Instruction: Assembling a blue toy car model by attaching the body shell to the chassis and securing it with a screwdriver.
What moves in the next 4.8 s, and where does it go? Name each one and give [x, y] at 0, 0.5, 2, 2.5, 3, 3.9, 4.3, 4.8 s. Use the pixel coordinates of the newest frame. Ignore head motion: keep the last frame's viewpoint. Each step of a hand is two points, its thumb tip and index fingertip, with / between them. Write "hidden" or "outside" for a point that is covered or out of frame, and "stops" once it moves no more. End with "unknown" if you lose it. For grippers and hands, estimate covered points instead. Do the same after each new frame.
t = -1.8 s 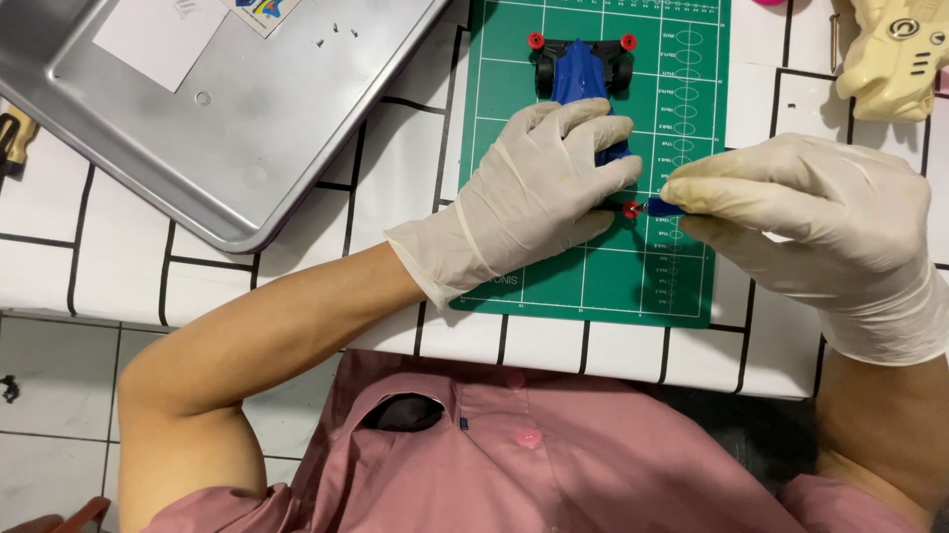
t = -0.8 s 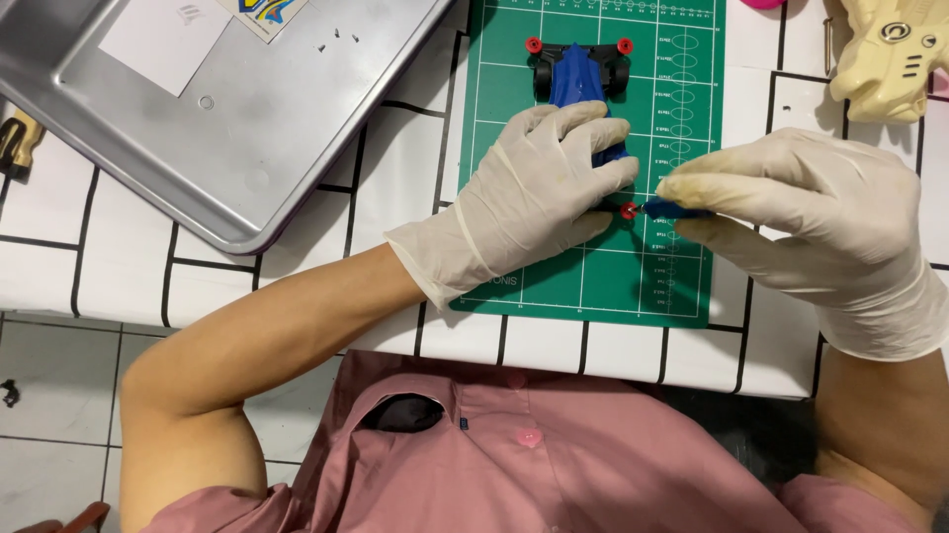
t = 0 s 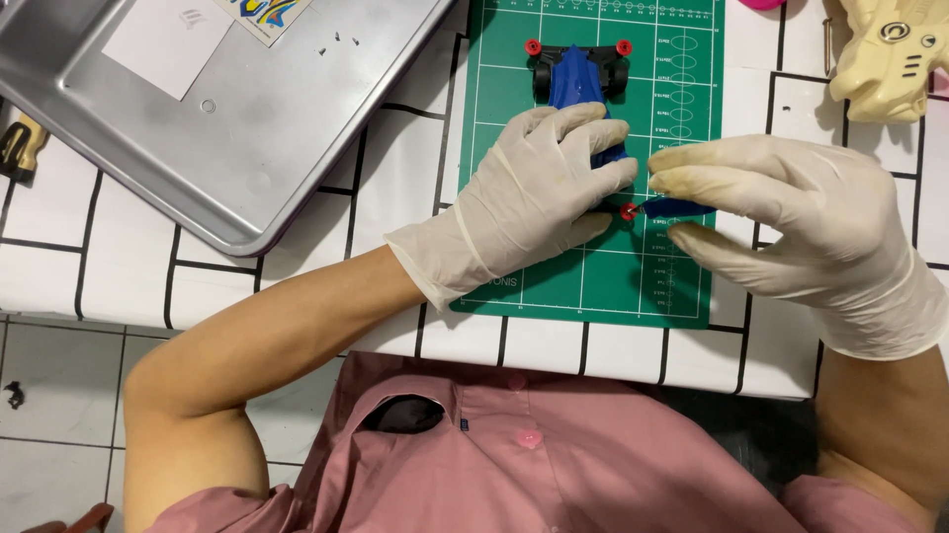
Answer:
blue-handled screwdriver: [672, 207] [669, 209] [705, 190] [701, 189] [699, 189] [696, 200] [684, 221] [699, 203]
small metal screw: [323, 52] [323, 52] hidden hidden hidden [599, 144] [598, 129] [606, 139]
right hand: [663, 209]/[665, 178] [662, 203]/[667, 177] [684, 199]/[712, 129] [681, 200]/[709, 134] [679, 197]/[704, 131] [692, 224]/[755, 220] [674, 239]/[745, 240] [697, 235]/[744, 213]

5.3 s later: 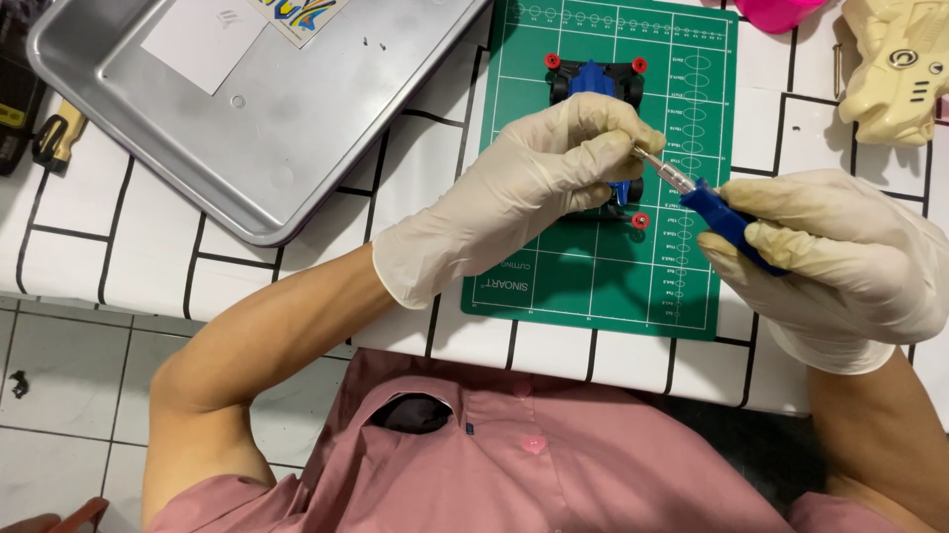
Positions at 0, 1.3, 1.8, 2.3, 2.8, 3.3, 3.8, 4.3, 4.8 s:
blue-handled screwdriver: [715, 212] [707, 183] [710, 188] [729, 190] [775, 175] [785, 169] [798, 163] [707, 160] [612, 191]
small metal screw: [635, 148] [634, 128] [639, 139] [643, 149] [647, 158] [653, 160] [649, 168] [593, 187] [549, 219]
left hand: [628, 144]/[643, 141] [628, 143]/[642, 125] [627, 144]/[644, 128] [625, 150]/[637, 132] [641, 167]/[654, 146] [648, 179]/[667, 145] [632, 165]/[654, 112] [522, 162]/[528, 173] [525, 221]/[533, 220]
right hand: [711, 242]/[763, 221] [687, 208]/[746, 218] [693, 215]/[749, 217] [697, 200]/[762, 198] [752, 184]/[837, 152] [761, 179]/[870, 125] [788, 169]/[899, 97] [702, 166]/[777, 104] [601, 196]/[610, 171]

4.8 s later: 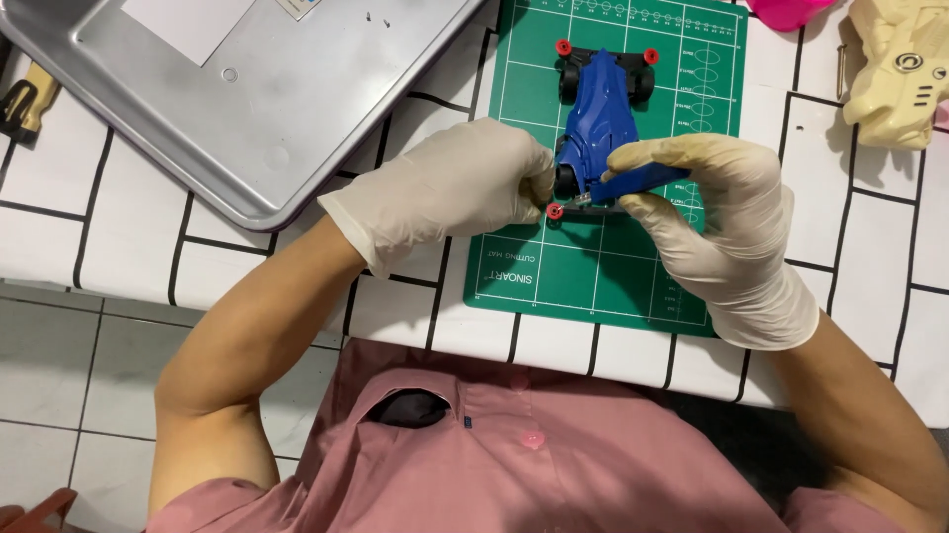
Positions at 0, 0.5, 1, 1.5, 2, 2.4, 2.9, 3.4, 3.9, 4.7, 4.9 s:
blue-handled screwdriver: [626, 184] [613, 194] [603, 200] [590, 206] stops
left hand: [530, 212]/[538, 211] [538, 229]/[538, 213] [542, 235]/[539, 215] [533, 229]/[533, 221] [530, 235]/[522, 227] [539, 239]/[529, 223] stops
right hand: [614, 188]/[625, 163] [606, 201]/[611, 172] [602, 207]/[612, 177] [597, 204]/[605, 176] [628, 188]/[606, 169] [605, 189]/[609, 169] [594, 194]/[615, 170] [603, 189]/[608, 174] [611, 184]/[607, 176] [600, 200]/[611, 174] [608, 190]/[604, 173]

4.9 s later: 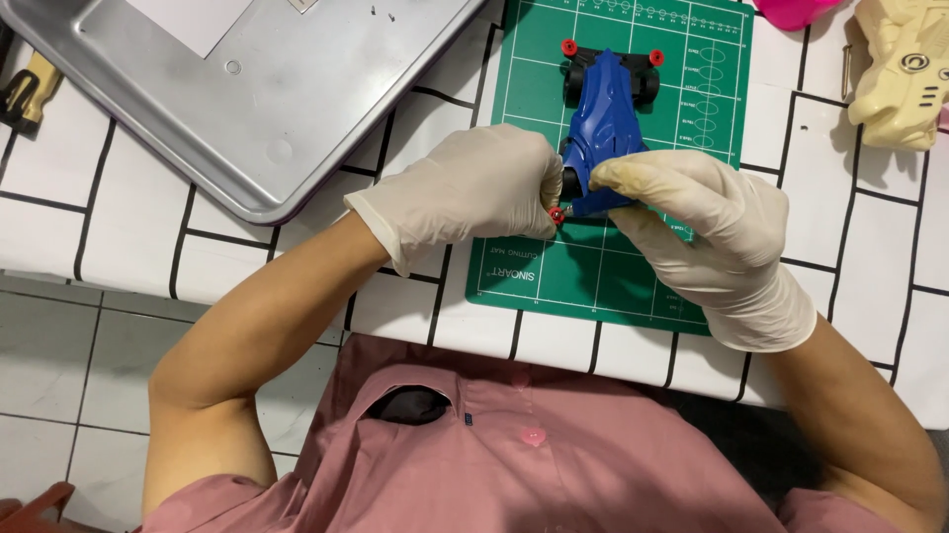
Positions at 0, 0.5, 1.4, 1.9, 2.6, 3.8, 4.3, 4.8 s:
blue-handled screwdriver: [596, 203] [598, 200] [595, 202] [598, 205] [595, 205] [725, 145] [739, 145] [735, 150]
left hand: [543, 233]/[534, 225] [545, 235]/[534, 223] [539, 230]/[535, 225] [544, 233]/[534, 226] [543, 232]/[539, 226] outside outside [421, 41]/[416, 34]
right hand: [614, 187]/[611, 170] [615, 191]/[610, 166] [613, 195]/[609, 167] [592, 213]/[609, 163] [603, 197]/[608, 164] [706, 148]/[775, 75] [718, 144]/[791, 76] [713, 145]/[783, 90]

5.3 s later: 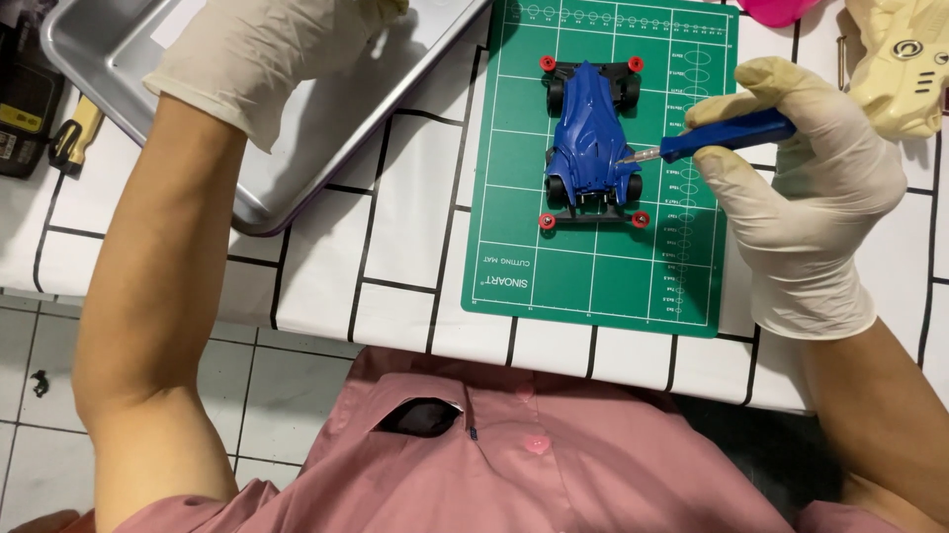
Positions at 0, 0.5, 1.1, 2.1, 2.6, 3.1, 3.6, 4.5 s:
blue-handled screwdriver: [710, 138] [793, 81] [731, 121] [715, 137] [719, 139] [740, 127] [731, 29] [691, 22]
small metal screw: hidden hidden [627, 122] [623, 130] [626, 131] [632, 125] [644, 66] [625, 72]
right hand: [693, 135]/[754, 70] [788, 77]/[844, 53] [725, 130]/[769, 88] [699, 143]/[703, 108] [704, 140]/[709, 107] [727, 132]/[743, 94] [716, 23]/outside [684, 15]/outside

